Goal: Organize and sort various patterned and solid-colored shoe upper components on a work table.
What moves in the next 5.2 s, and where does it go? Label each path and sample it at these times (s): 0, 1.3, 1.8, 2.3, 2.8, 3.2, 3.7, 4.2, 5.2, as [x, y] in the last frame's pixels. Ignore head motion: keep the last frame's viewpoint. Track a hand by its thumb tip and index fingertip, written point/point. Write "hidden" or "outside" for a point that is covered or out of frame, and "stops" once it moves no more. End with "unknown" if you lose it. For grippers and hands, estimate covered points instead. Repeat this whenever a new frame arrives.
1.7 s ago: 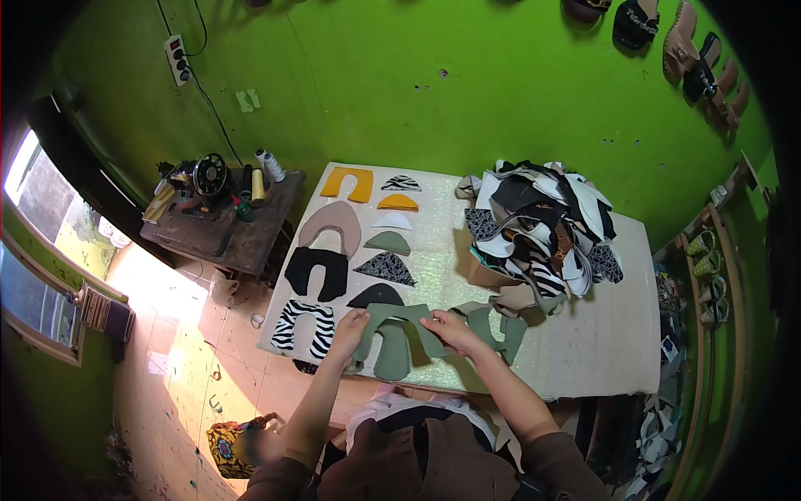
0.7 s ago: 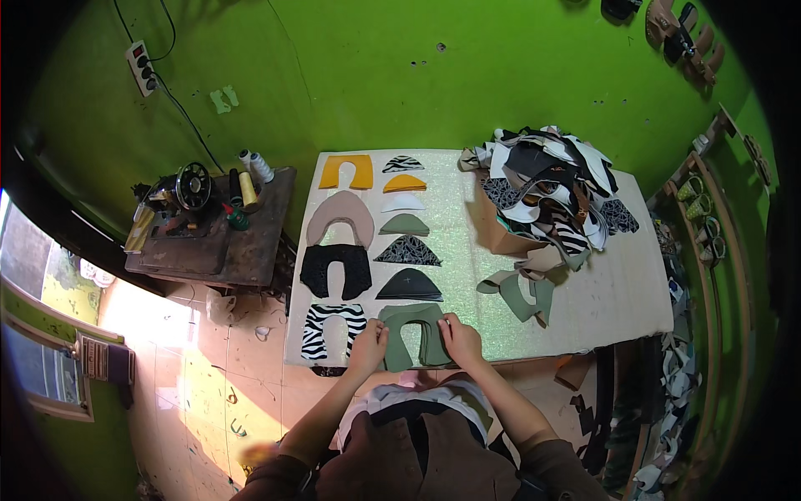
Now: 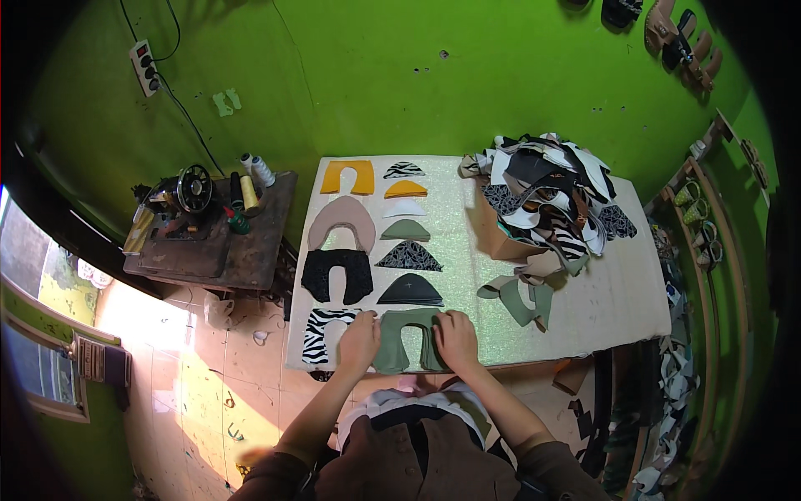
olive green U-shaped shoe upper: [528, 313] [528, 313] [514, 309] [534, 319] [546, 318] [533, 311] [456, 309] [408, 319] [409, 315]
left hand: [378, 324]/[374, 316] [480, 330]/[481, 312] [510, 335]/[509, 324] [530, 329]/[518, 308] [528, 310]/[524, 306] [502, 305]/[497, 308] [416, 308]/[420, 315] [377, 323]/[376, 328] [388, 322]/[385, 307]
right hand: [436, 329]/[439, 315] [497, 323]/[496, 298] [524, 320]/[522, 306] [531, 299]/[518, 306] [537, 315]/[536, 273] [515, 318]/[513, 310] [463, 314]/[456, 313] [430, 324]/[433, 319] [444, 319]/[445, 305]

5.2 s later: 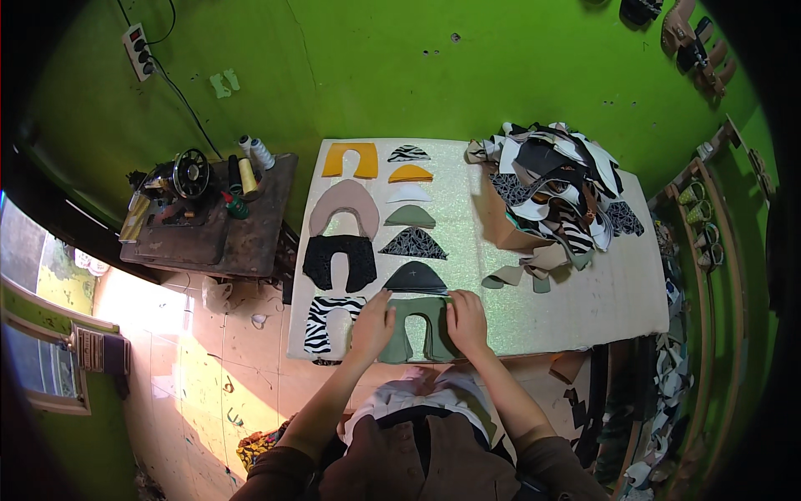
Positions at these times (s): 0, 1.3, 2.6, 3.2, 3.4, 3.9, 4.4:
olive green U-shaped shoe upper: [417, 307] [458, 321] [458, 321] [458, 321] [458, 321] hidden hidden
olive green U-shaped shoe upper: [508, 274] [511, 275] [524, 291] [463, 293] [433, 300] [412, 308] [416, 308]
left hand: [392, 310]/[388, 295] [498, 296]/[503, 281] [514, 291]/[509, 298] [436, 298]/[441, 305] [411, 312]/[411, 303] [398, 329]/[387, 304] [397, 336]/[387, 319]
right hand: [448, 308]/[450, 295] [514, 293]/[512, 273] [522, 306]/[518, 293] [483, 288]/[479, 291] [460, 294]/[454, 295] [443, 310]/[446, 302] [450, 316]/[454, 310]

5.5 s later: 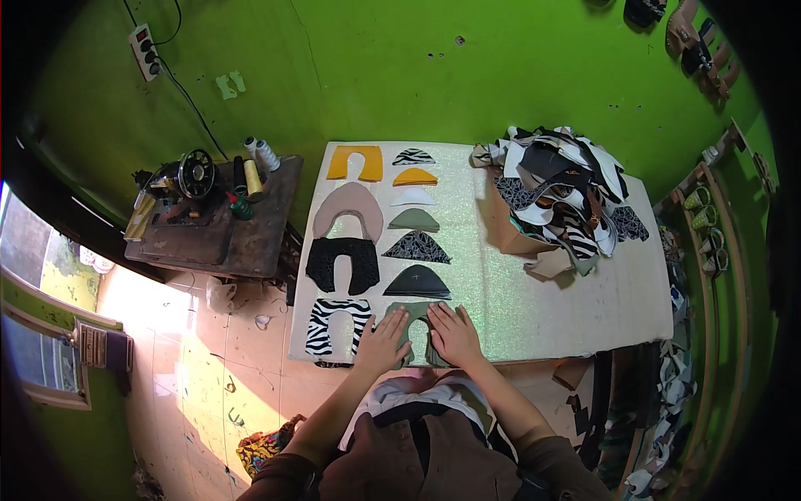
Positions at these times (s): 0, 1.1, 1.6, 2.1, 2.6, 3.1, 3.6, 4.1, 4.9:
left hand: [409, 342]/[407, 315] [391, 312]/[387, 307] [394, 309]/[390, 300] [401, 327]/[406, 313] [412, 334]/[414, 311] [418, 343]/[415, 312] [436, 330]/[424, 299] [538, 296]/[534, 269] [548, 277]/[543, 251]
right hand: [434, 332]/[430, 312] [446, 318]/[451, 309] [446, 319]/[450, 307] [432, 333]/[424, 317] [424, 334]/[424, 311] [424, 334]/[422, 309] [446, 324]/[442, 300] [550, 288]/[546, 274] [571, 279]/[577, 271]

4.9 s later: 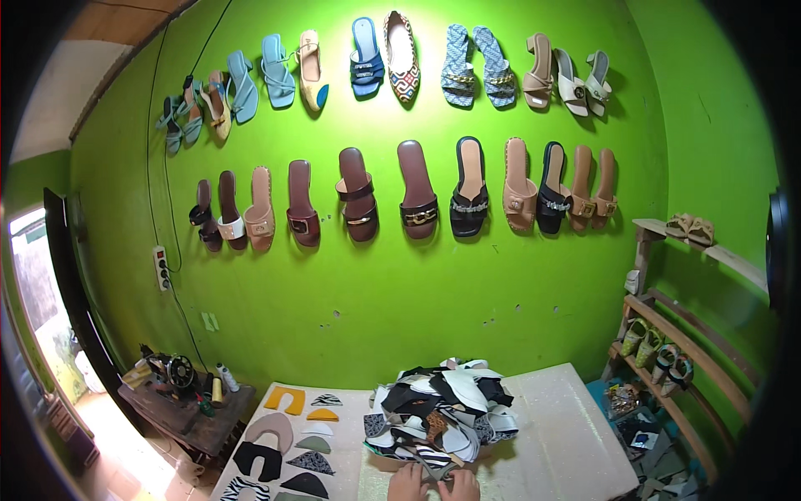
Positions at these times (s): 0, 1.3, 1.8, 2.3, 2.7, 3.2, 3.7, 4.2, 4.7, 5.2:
olive green U-shaped shoe upper: [434, 471] [431, 438] [429, 453] [433, 451] [429, 456] [418, 448] [409, 454] [372, 475] [305, 496] [302, 497]
olive green U-shaped shoe upper: hidden [425, 463] [438, 488] [422, 497] outside stops
curled olive green shoe upper: hidden [440, 453] [450, 472] [450, 498] stops
left hand: [427, 483]/[418, 463] [419, 447]/[416, 430] [430, 466]/[420, 431] [418, 456]/[416, 455] [413, 463]/[409, 458] [401, 450]/[396, 452] [393, 456]/[400, 459] [349, 487]/[361, 481] outside/[297, 499] outside
right hand: [440, 482]/[451, 475] [441, 429]/[443, 431] [442, 449]/[443, 446] [450, 440]/[452, 439] [447, 453]/[447, 445] [439, 456]/[438, 453] [434, 464]/[424, 458] [396, 490]/[385, 481] outside outside

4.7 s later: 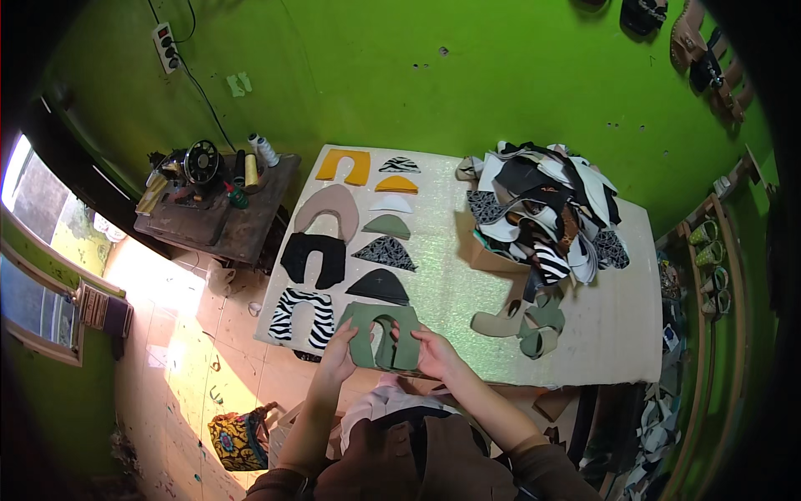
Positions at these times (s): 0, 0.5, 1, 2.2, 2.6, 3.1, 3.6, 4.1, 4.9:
olive green U-shaped shoe upper: [497, 324] [497, 324] [497, 324] [493, 325] [502, 321] [504, 321] [505, 327] [460, 316] [375, 313]
left hand: [357, 327]/[364, 312] [349, 330]/[357, 315] [346, 329]/[348, 309] [476, 346]/[487, 330] [490, 340]/[501, 317] [491, 326]/[495, 314] [483, 320]/[486, 316] [425, 319]/[429, 311] [341, 325]/[347, 316]
right hand: [412, 332]/[402, 318] [401, 334]/[397, 319] [407, 340]/[407, 320] [503, 337]/[500, 325] [507, 332]/[504, 317] [507, 329]/[503, 314] [508, 329]/[506, 312] [479, 325]/[468, 324] [403, 333]/[395, 321]

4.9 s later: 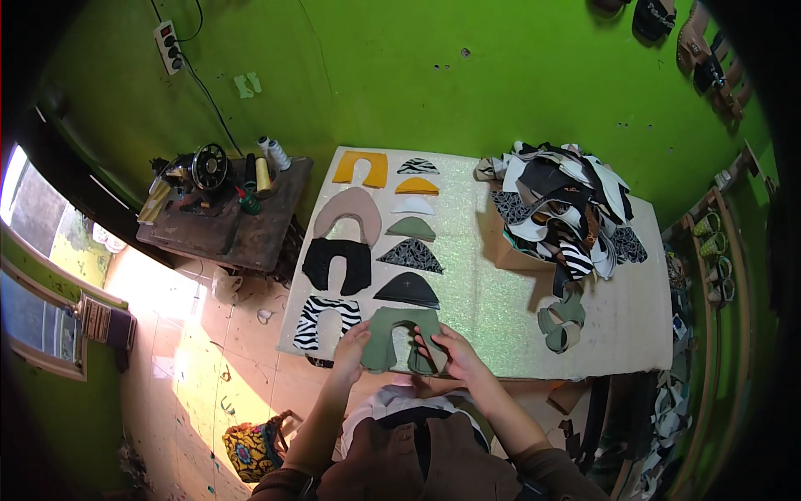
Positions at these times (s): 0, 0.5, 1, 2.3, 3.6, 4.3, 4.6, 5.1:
curled olive green shoe upper: [562, 322] [562, 322] [562, 322] [562, 322] [559, 321] [582, 307] [575, 323] [572, 315]
left hand: [368, 331]/[373, 322] [381, 339]/[381, 320] [418, 339]/[426, 322] [407, 346]/[407, 318] [541, 333]/[543, 323] [574, 324]/[576, 297] [571, 316]/[555, 285] [561, 317]/[556, 313]
right hand: [433, 336]/[424, 324] [431, 336]/[434, 326] [429, 342]/[437, 328] [409, 342]/[418, 317] [556, 339]/[567, 328] [590, 317]/[584, 309] [596, 310]/[590, 305] [598, 308]/[594, 301]

